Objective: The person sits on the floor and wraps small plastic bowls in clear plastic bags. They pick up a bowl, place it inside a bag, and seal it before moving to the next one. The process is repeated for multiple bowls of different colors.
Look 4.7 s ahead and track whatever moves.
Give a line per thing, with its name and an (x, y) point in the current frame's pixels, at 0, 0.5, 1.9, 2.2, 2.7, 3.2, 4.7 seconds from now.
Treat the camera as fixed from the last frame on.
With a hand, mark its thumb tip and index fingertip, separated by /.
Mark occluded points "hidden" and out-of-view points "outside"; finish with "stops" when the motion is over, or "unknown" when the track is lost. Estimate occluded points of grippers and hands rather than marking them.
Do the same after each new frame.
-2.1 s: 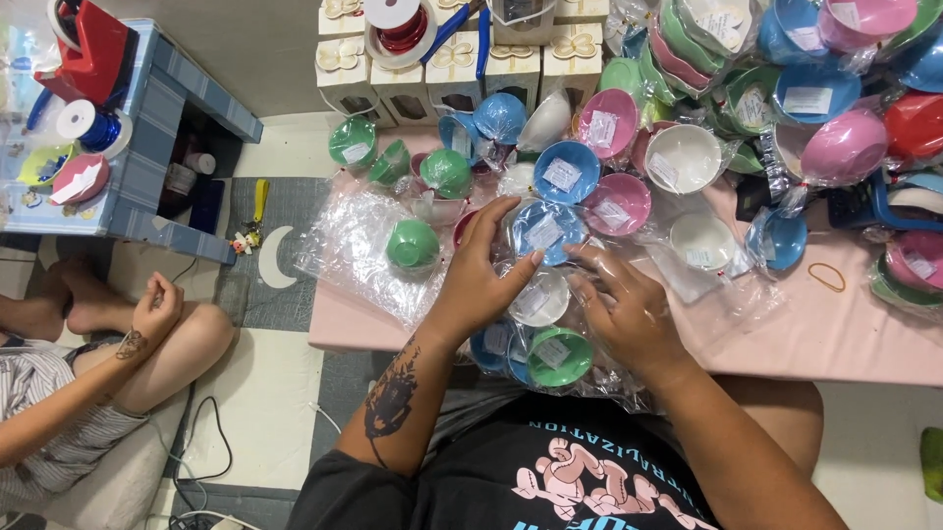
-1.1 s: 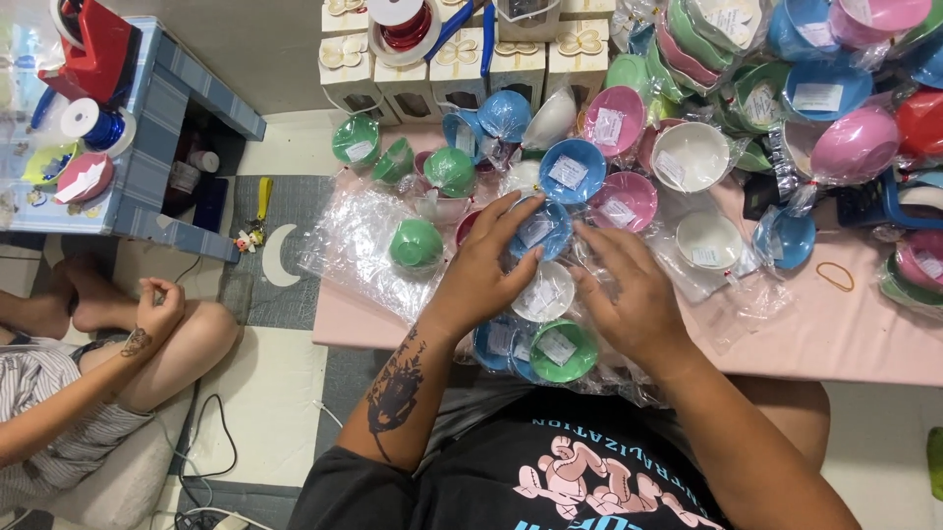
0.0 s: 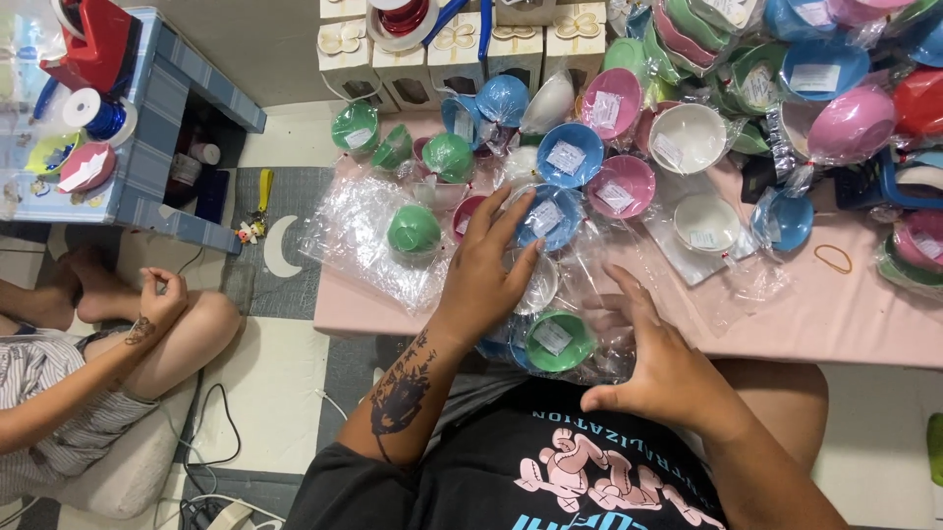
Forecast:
blue bowl in clear wrap: (548, 218) (586, 238) stops
green bowl in clear wrap: (557, 340) (557, 357) (566, 346) (561, 348) (552, 346) (551, 351) (539, 331)
white bowl in clear wrap: (533, 283) (533, 283) (533, 283) (533, 283) (533, 283) (555, 288) (541, 262)
large clear plastic bag: (592, 294) (599, 311) (622, 305) (621, 307) (619, 307) (619, 311) (612, 294)
left hand: (539, 243)/(532, 189) (520, 351)/(492, 278) (569, 369)/(539, 294) (581, 378)/(533, 291) (574, 369)/(540, 301) (580, 379)/(547, 303) (566, 371)/(536, 269)
right hand: (568, 405)/(606, 269) (580, 354)/(591, 324) (598, 330)/(612, 339) (616, 320)/(620, 335) (588, 345)/(587, 319) (573, 332)/(570, 327) (560, 308)/(555, 304)

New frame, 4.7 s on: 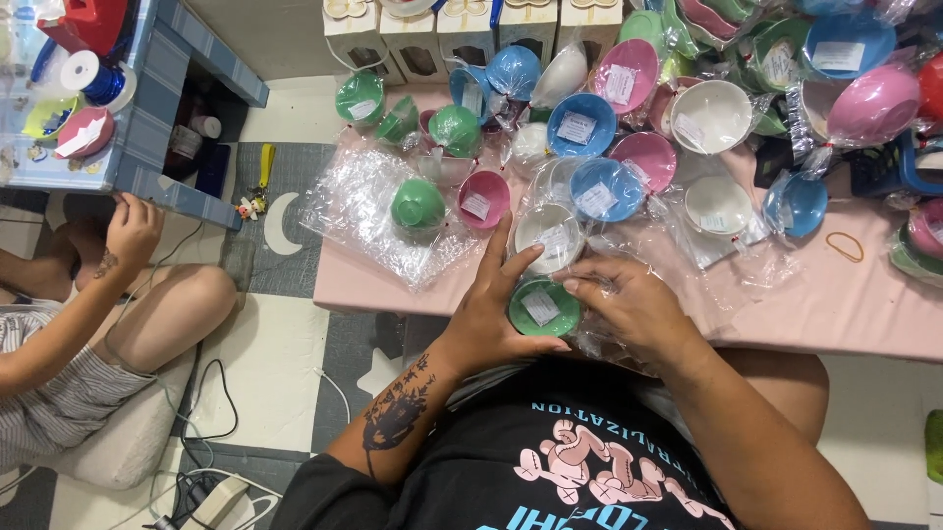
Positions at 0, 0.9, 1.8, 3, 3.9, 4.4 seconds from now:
green bowl in clear wrap: (544, 308) (541, 307) (535, 309) (534, 302) (523, 293) (522, 294)
left hand: (569, 350)/(542, 245) (566, 348)/(538, 245) (568, 349)/(544, 275) (558, 333)/(539, 277) (543, 303)/(547, 255) (541, 301)/(547, 255)
right hand: (565, 286)/(560, 283) (566, 301)/(560, 291) (578, 273)/(570, 272) (570, 308)/(575, 281) (563, 297)/(552, 290) (569, 295)/(570, 258)

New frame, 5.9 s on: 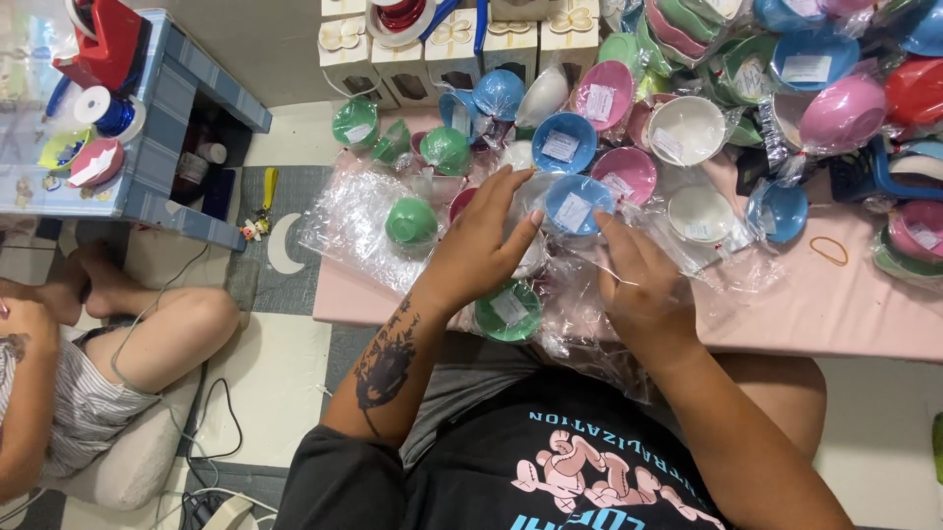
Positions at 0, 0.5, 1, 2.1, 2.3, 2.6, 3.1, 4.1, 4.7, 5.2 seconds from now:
blue bowl in clear wrap: (578, 205) (554, 196) (550, 189) hidden hidden (570, 214) stops
white bowl in clear wrap: (528, 253) (528, 253) (528, 253) (528, 253) (528, 253) (528, 253) (500, 250) (512, 258) hidden hidden
large clear plastic bag: (589, 294) (586, 286) (585, 282) (596, 283) (596, 287) (600, 289) (594, 285) (595, 289) (616, 297) (614, 299)
left hand: (542, 222)/(531, 175) (547, 223)/(559, 177) (543, 222)/(551, 173) (577, 203)/(601, 176) (579, 203)/(603, 174) (527, 220)/(524, 157) (494, 250)/(488, 200) (513, 260)/(506, 203) (563, 302)/(563, 230) (563, 308)/(558, 231)
right hand: (600, 252)/(596, 213) (562, 238)/(576, 206) (565, 230)/(564, 194) (583, 233)/(590, 207) (579, 233)/(575, 210) (606, 257)/(604, 229) (566, 270)/(621, 202) (542, 294)/(571, 236) (705, 320)/(718, 333) (676, 316)/(702, 309)

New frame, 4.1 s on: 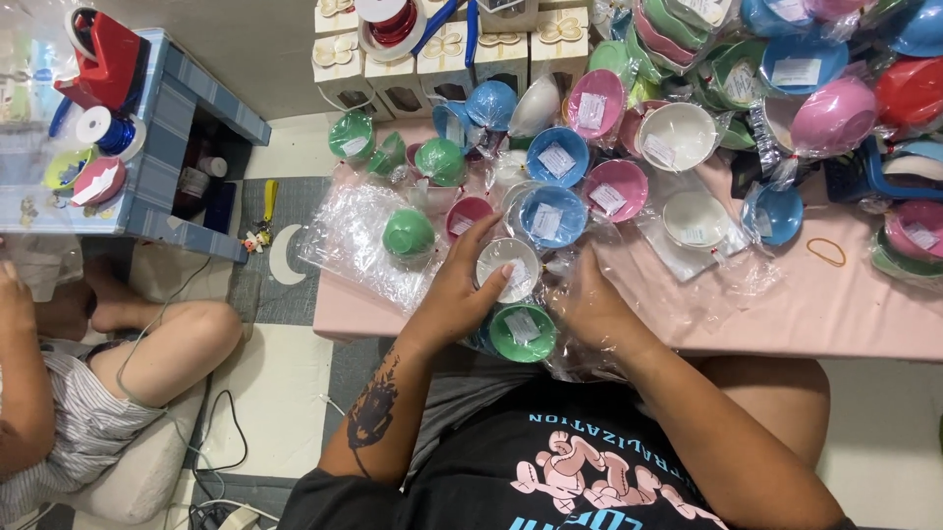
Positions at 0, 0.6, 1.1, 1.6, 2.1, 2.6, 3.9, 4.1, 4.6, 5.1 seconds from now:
large clear plastic bag: (592, 297) (614, 305) (611, 307) (630, 310) (655, 316) (636, 312) (614, 315) (615, 315) (652, 317) (654, 330)
left hand: (510, 271)/(501, 214) (560, 312)/(558, 240) (561, 317)/(553, 241) (572, 319)/(563, 241) (586, 308)/(586, 238) (567, 388)/(553, 297) (507, 348)/(479, 287) (513, 337)/(498, 284) (515, 340)/(500, 292) (517, 339)/(510, 296)
right hand: (540, 303)/(568, 245) (703, 326)/(717, 339) (674, 323)/(700, 315) (725, 329)/(736, 303) (774, 330)/(800, 309) (618, 345)/(622, 303) (559, 369)/(546, 316) (558, 365)/(548, 315) (768, 259)/(757, 251) (730, 258)/(723, 239)

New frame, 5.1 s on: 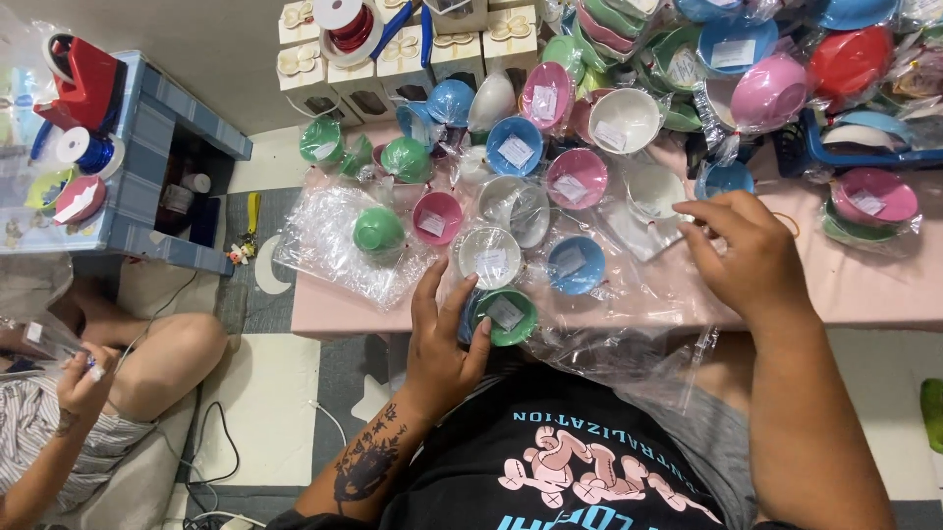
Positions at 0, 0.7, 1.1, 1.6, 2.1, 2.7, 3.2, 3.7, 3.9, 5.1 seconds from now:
blue bowl in clear wrap: (575, 265) (575, 265) (575, 265) (575, 265) (575, 265) (575, 265) (575, 265) (575, 265) (575, 265) (559, 285)
cream bowl in clear wrap: (654, 193) (649, 195) (722, 169) (748, 322) (601, 304) (577, 292) (552, 281) (546, 294) (536, 294) (496, 281)
large clear plastic bag: (611, 302) (610, 313) (612, 310) (614, 315) (604, 312) (600, 303) (587, 298) (592, 305) (589, 302) (593, 296)
left hand: (483, 321)/(472, 278) (521, 311)/(526, 275) (497, 298)/(500, 265) (497, 302)/(501, 270) (501, 298)/(505, 263) (501, 298)/(505, 263) (489, 284)/(493, 246) (507, 220)/(499, 170) (496, 213)/(500, 171) (496, 197)/(498, 192)
right hand: (685, 232)/(677, 214) (660, 236)/(642, 210) (726, 204)/(727, 200) (778, 322)/(811, 289) (623, 284)/(625, 233) (618, 297)/(586, 255) (588, 284)/(618, 267) (573, 308)/(573, 254) (570, 308)/(561, 254) (572, 274)/(569, 265)

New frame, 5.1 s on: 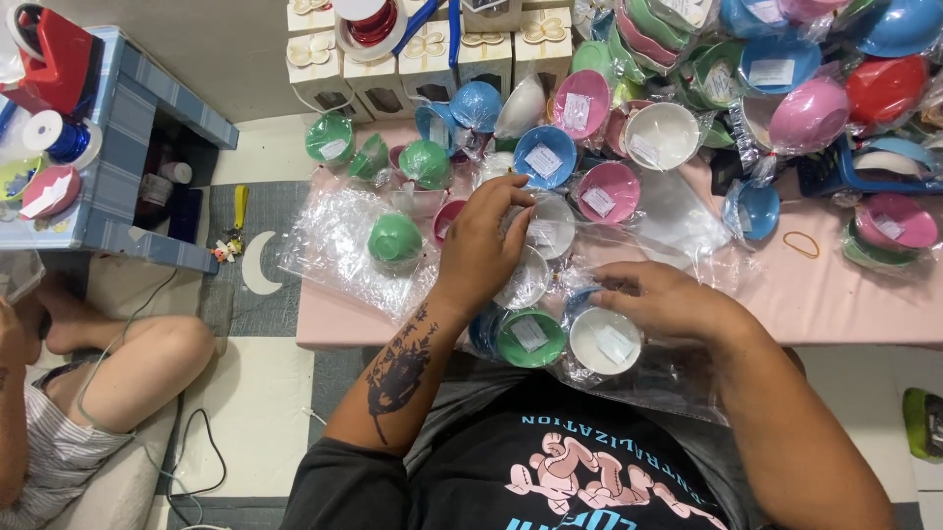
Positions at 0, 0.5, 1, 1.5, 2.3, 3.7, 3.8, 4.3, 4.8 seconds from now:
blue bowl in clear wrap: (586, 302) (613, 276) (604, 257) (567, 239) (534, 217) (540, 218) (542, 219) (551, 224) (551, 222)
cream bowl in clear wrap: (604, 340) (604, 340) (604, 340) (604, 340) (604, 340) (604, 340) (604, 340) (637, 303) (629, 234)
large clear plastic bag: (626, 317) (626, 321) (625, 305) (595, 290) (588, 289) (610, 295) (614, 301) (619, 309) (614, 295)
left hand: (530, 210)/(532, 206) (528, 209)/(527, 204) (527, 210)/(527, 206) (527, 212)/(529, 208) (531, 214)/(533, 192) (553, 229)/(555, 180) (553, 229)/(556, 180) (562, 230)/(566, 185) (563, 230)/(567, 184)
right hand: (602, 292)/(594, 280) (624, 277)/(619, 227) (603, 250)/(617, 233) (592, 233)/(588, 207) (569, 249)/(535, 217) (593, 267)/(593, 235) (609, 286)/(606, 260) (619, 275)/(619, 267) (623, 256)/(640, 225)

